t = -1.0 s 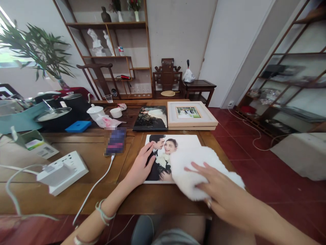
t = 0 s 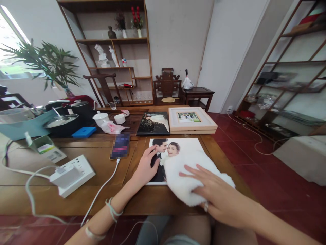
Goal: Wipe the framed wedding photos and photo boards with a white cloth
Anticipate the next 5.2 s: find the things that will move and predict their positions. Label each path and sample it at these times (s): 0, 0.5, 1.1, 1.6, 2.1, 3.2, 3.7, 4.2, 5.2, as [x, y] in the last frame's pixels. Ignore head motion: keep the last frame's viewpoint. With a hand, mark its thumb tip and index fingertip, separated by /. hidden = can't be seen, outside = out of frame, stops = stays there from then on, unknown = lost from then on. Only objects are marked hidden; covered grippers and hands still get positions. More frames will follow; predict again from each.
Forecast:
white fluffy cloth: [195, 175] [183, 142] [182, 145] [183, 170] [187, 153] [189, 159] [163, 138] [200, 148] [200, 173]
left hand: [159, 158]/[161, 151] [159, 156]/[160, 147] [157, 155]/[161, 147] [155, 154]/[161, 147] [151, 153]/[157, 145] [160, 159]/[161, 148] [165, 162]/[163, 149] [164, 162]/[162, 148] [161, 159]/[162, 148]
right hand: [208, 200]/[187, 196] [182, 156]/[171, 152] [178, 159]/[169, 154] [182, 194]/[172, 190] [176, 166]/[169, 159] [187, 175]/[176, 170] [154, 143]/[153, 142] [199, 161]/[191, 157] [206, 192]/[193, 188]

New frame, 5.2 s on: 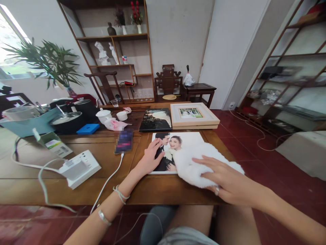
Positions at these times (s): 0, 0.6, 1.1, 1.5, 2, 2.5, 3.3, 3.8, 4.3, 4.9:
white fluffy cloth: [203, 165] [195, 136] [198, 155] [190, 139] [189, 148] [191, 156] [187, 151] [185, 142] [184, 165] [205, 155]
left hand: [164, 152]/[164, 142] [163, 153]/[164, 142] [163, 152]/[164, 142] [162, 152]/[164, 142] [161, 152]/[164, 143] [161, 151]/[164, 142] [160, 150]/[163, 142] stops
right hand: [209, 182]/[196, 179] [198, 146]/[188, 143] [206, 171]/[192, 168] [192, 151]/[180, 148] [192, 160]/[179, 157] [195, 174]/[179, 169] [180, 166]/[172, 162] [173, 151]/[170, 145] [177, 189]/[171, 181] [190, 165]/[185, 158]

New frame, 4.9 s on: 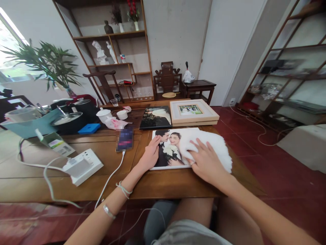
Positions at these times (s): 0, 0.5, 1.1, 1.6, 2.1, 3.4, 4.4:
white fluffy cloth: [205, 150] [181, 154] [167, 130] [201, 138] [195, 134] [201, 159] [192, 168]
left hand: [158, 146]/[163, 138] [159, 143]/[163, 138] [167, 148]/[167, 142] [166, 148]/[166, 142] [166, 149]/[166, 142] [167, 148]/[167, 141] [162, 146]/[165, 142]
right hand: [190, 160]/[186, 154] [171, 172]/[166, 167] [158, 133]/[160, 136] [198, 148]/[192, 145] [192, 141]/[188, 137] [200, 176]/[191, 174] [194, 188]/[186, 187]

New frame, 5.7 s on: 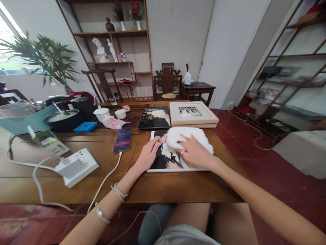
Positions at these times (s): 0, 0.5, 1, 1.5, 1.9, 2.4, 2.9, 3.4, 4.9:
white fluffy cloth: [188, 142] [196, 154] [168, 133] [203, 141] [199, 154] [196, 140] [193, 142] [193, 163] [181, 137]
left hand: [158, 143]/[162, 138] [163, 148]/[167, 145] [164, 149]/[167, 146] [163, 148]/[165, 142] [163, 148]/[165, 142] [162, 148]/[164, 142] [162, 148]/[164, 142] [162, 148]/[164, 142] [159, 148]/[164, 143]
right hand: [180, 151]/[174, 150] [191, 164]/[185, 162] [160, 135]/[161, 139] [198, 153]/[193, 151] [200, 169]/[192, 164] [192, 152]/[187, 151] [189, 148]/[186, 145] [196, 179]/[188, 180] [174, 148]/[168, 148]

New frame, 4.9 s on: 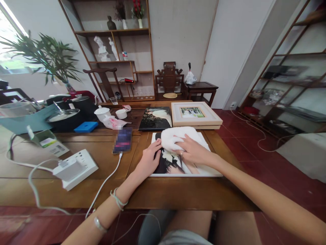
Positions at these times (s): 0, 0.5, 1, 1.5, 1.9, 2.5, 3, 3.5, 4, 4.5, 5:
white fluffy cloth: [183, 140] [205, 151] [183, 159] [202, 145] [167, 135] [206, 156] [198, 138] [207, 177] [190, 137] [193, 165] [187, 142]
right hand: [177, 151]/[170, 151] [201, 161]/[194, 159] [179, 179]/[169, 179] [192, 145]/[190, 147] [158, 137]/[159, 140] [206, 172]/[200, 173] [193, 142]/[190, 142] [213, 196]/[201, 194] [186, 145]/[178, 142] [199, 185]/[187, 182] [182, 152]/[174, 151]

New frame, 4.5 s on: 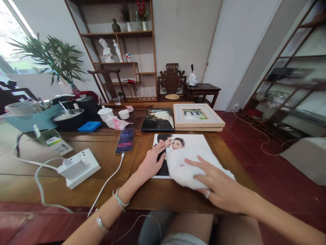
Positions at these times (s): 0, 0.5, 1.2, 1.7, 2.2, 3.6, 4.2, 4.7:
white fluffy cloth: [196, 167] [189, 144] [183, 137] [198, 181] [193, 144] [172, 136] [203, 166] [197, 141]
right hand: [201, 187]/[189, 184] [184, 154]/[176, 152] [175, 143]/[169, 142] [207, 209]/[193, 209] [185, 151]/[177, 147] [162, 135]/[163, 138] [203, 184]/[194, 176] [192, 141]/[188, 137]

